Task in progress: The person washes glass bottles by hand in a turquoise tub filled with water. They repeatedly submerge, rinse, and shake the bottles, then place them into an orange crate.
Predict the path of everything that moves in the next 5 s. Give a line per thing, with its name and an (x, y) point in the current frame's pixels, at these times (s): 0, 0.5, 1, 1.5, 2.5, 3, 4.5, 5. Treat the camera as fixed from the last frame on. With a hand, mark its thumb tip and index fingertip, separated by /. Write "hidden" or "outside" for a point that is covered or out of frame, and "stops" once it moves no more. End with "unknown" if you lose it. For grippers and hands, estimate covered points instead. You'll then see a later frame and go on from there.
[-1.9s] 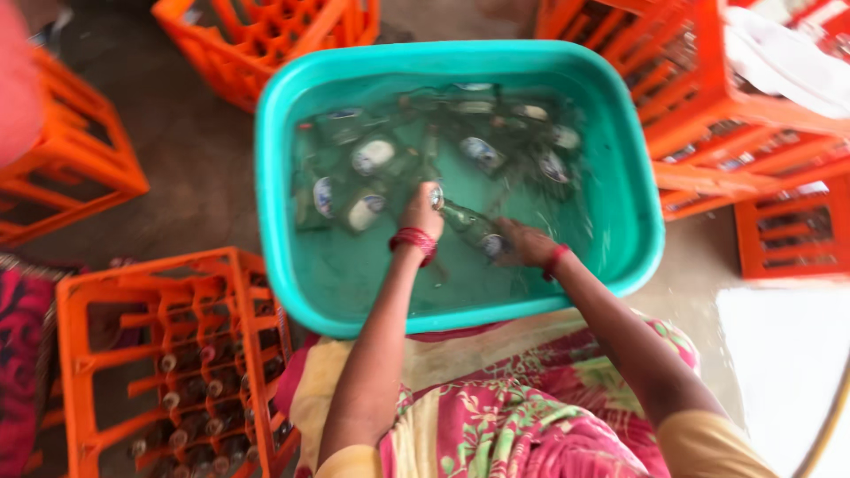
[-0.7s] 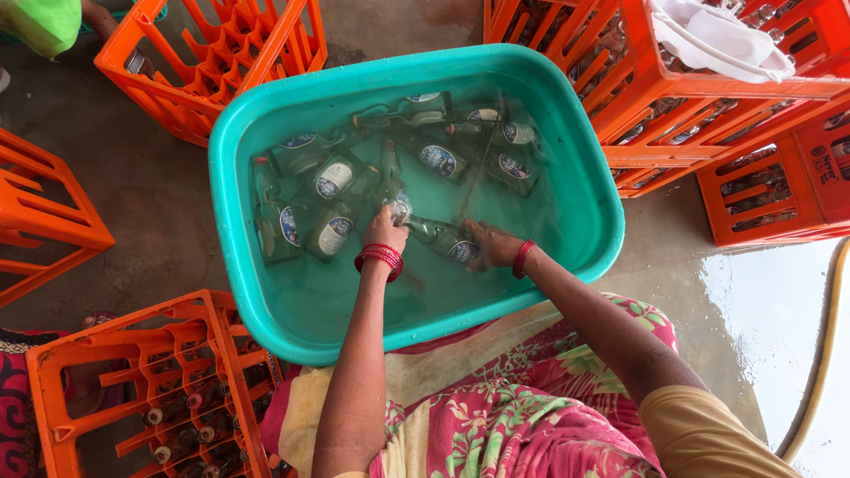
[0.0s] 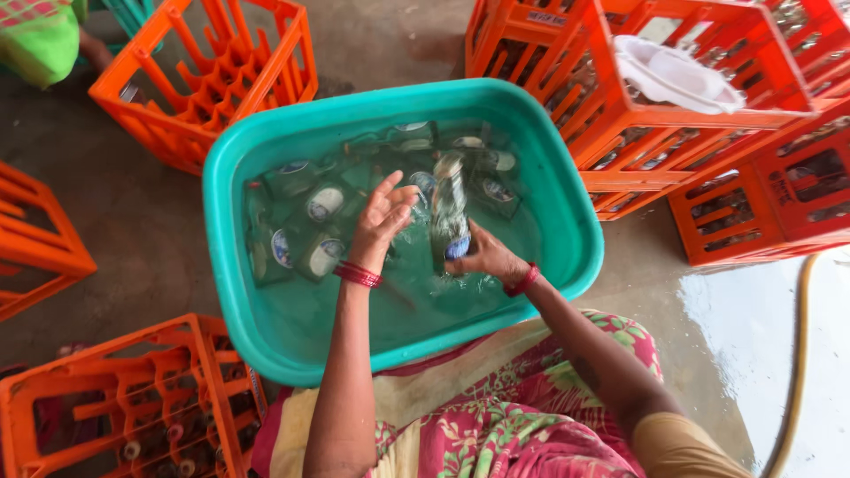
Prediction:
clear glass bottle with blue label: (449, 215) (453, 187) (452, 215) (467, 199) (479, 193) (478, 193) (447, 202) (460, 186)
left hand: (400, 209)/(394, 178) (405, 197)/(400, 167) (422, 196)/(421, 174) (408, 188)/(426, 175) (418, 191)/(435, 179) (421, 193)/(440, 181) (400, 179)/(398, 162) (405, 182)/(402, 154)
right hand: (448, 262)/(447, 214) (450, 241)/(444, 214) (494, 228)/(480, 210) (531, 209)/(519, 191) (551, 202)/(537, 180) (553, 205)/(541, 174) (500, 216)/(486, 202) (534, 182)/(506, 194)

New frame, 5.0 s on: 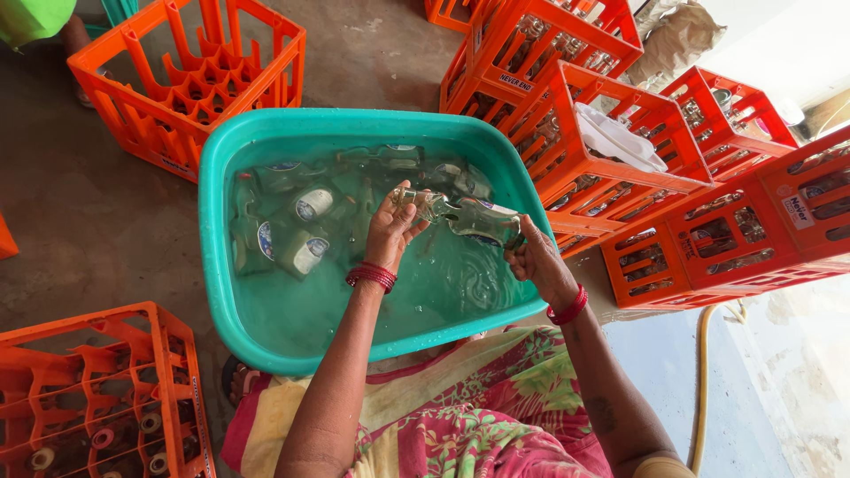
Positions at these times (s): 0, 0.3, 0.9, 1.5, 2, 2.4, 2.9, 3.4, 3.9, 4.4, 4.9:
clear glass bottle with blue label: (461, 215) (467, 213) (461, 219) (443, 225) (450, 229) (454, 226) (459, 223) (466, 223) (471, 220) (475, 219) (475, 251)
left hand: (411, 205)/(407, 181) (414, 206)/(409, 179) (416, 204)/(409, 186) (395, 192)/(395, 183) (411, 201)/(408, 192) (408, 198)/(410, 192) (411, 203)/(415, 196) (413, 206)/(416, 191) (414, 205)/(415, 189) (415, 206)/(415, 188) (422, 226)/(434, 221)
right hand: (529, 217)/(501, 227) (542, 213)/(514, 211) (531, 224)/(500, 228) (495, 236)/(475, 235) (500, 235)/(475, 241) (508, 230)/(489, 236) (520, 225)/(500, 235) (527, 220)/(508, 232) (533, 212)/(517, 222) (530, 216)/(527, 218) (494, 275)/(514, 240)

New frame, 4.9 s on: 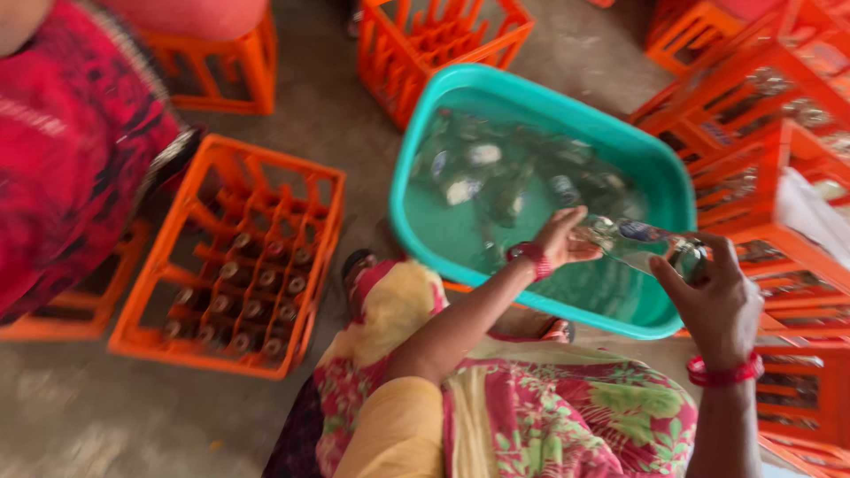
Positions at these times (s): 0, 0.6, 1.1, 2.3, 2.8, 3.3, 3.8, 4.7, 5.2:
clear glass bottle with blue label: (637, 243) (411, 175) (182, 255) hidden (304, 235) stops
clear glass bottle with blue label: (513, 194) (513, 194) (513, 194) (537, 195) (541, 230) (542, 227) (547, 223) (539, 238) (525, 233)
left hand: (579, 211)/(588, 216) (423, 134)/(385, 83) (188, 232)/(163, 223) (432, 185)/(441, 184) (544, 204)/(534, 189) (557, 203)/(546, 191) (549, 207)/(562, 196) (549, 216)/(545, 202) (533, 202)/(519, 195)
right hand: (652, 266)/(689, 245) (533, 289)/(550, 243) (532, 291)/(528, 273) (525, 203)/(550, 198) (542, 236)/(555, 225) (538, 235)/(552, 224) (538, 237)/(550, 213) (549, 226)/(549, 217) (521, 253)/(538, 222)

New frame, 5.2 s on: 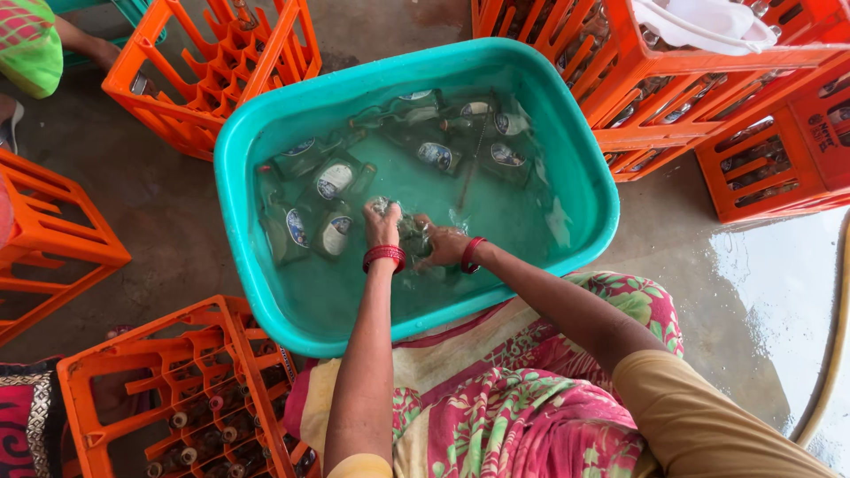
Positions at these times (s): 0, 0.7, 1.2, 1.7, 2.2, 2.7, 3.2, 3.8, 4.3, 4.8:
clear glass bottle with blue label: (409, 235) (399, 211) (429, 210) (462, 208) (465, 210) (471, 207) stops
left hand: (394, 202)/(379, 202) (358, 170)/(368, 169) (359, 178)/(385, 153) (406, 181)/(423, 159) (416, 183)/(426, 156) (426, 184)/(430, 154) (424, 184)/(431, 154) stops
right hand: (415, 262)/(413, 216) (419, 250)/(425, 201) (446, 247)/(438, 192) (484, 245)/(477, 190) (488, 246)/(480, 185) (494, 246)/(486, 181) stops

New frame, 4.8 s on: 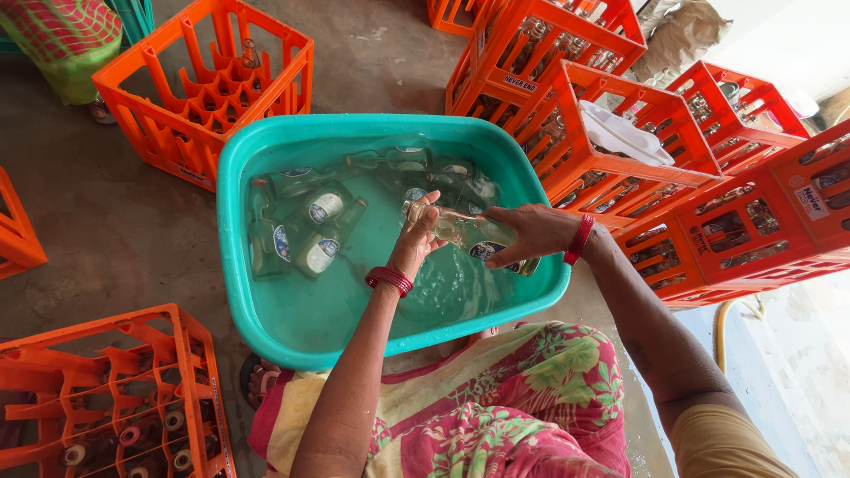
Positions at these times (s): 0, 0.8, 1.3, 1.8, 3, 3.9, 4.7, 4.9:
clear glass bottle with blue label: (471, 238) (474, 235) (477, 231) (482, 221) (481, 201) (470, 191) (465, 213) (442, 223)
left hand: (429, 211)/(435, 193) (429, 210)/(439, 193) (430, 207)/(441, 191) (428, 206)/(443, 188) (424, 202)/(443, 189) (410, 201)/(435, 197) (414, 198)/(432, 202) (415, 198)/(419, 200)
right hand: (490, 269)/(483, 217) (491, 265)/(484, 216) (496, 261)/(488, 213) (503, 246)/(489, 209) (510, 203)/(496, 177) (488, 176)/(490, 193) (486, 216)/(474, 204) (471, 257)/(459, 205)

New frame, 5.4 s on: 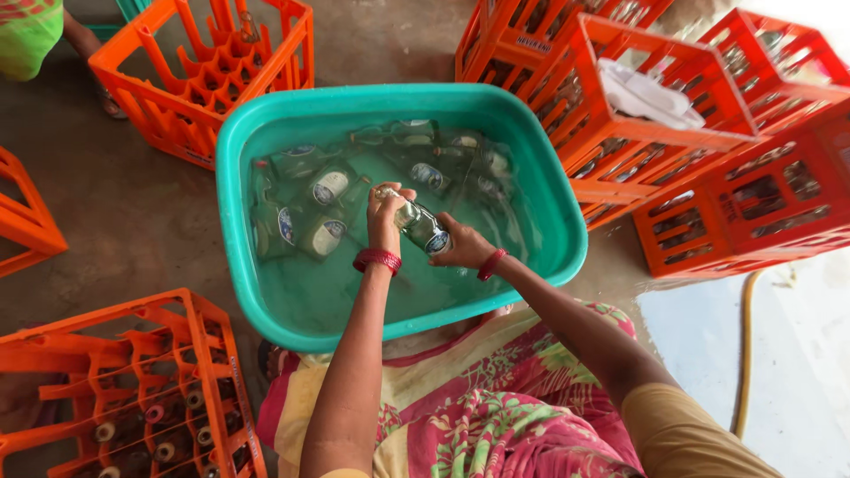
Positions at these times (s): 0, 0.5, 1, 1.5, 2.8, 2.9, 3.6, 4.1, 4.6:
clear glass bottle with blue label: (416, 222) (415, 241) (415, 243) (417, 241) (416, 242) (416, 242) (394, 250) (460, 122) (484, 191)
left hand: (398, 199)/(395, 185) (392, 231)/(380, 202) (389, 233)/(380, 204) (390, 232)/(372, 199) (389, 231)/(369, 200) (389, 230)/(368, 200) (383, 225)/(359, 206) (373, 191)/(354, 177) (374, 204)/(363, 187)
right hand: (432, 262)/(434, 223) (430, 274)/(432, 232) (432, 275)/(431, 237) (433, 274)/(433, 237) (432, 275)/(433, 239) (432, 275)/(433, 238) (392, 263)/(395, 221) (449, 131)/(463, 106) (475, 210)/(474, 160)

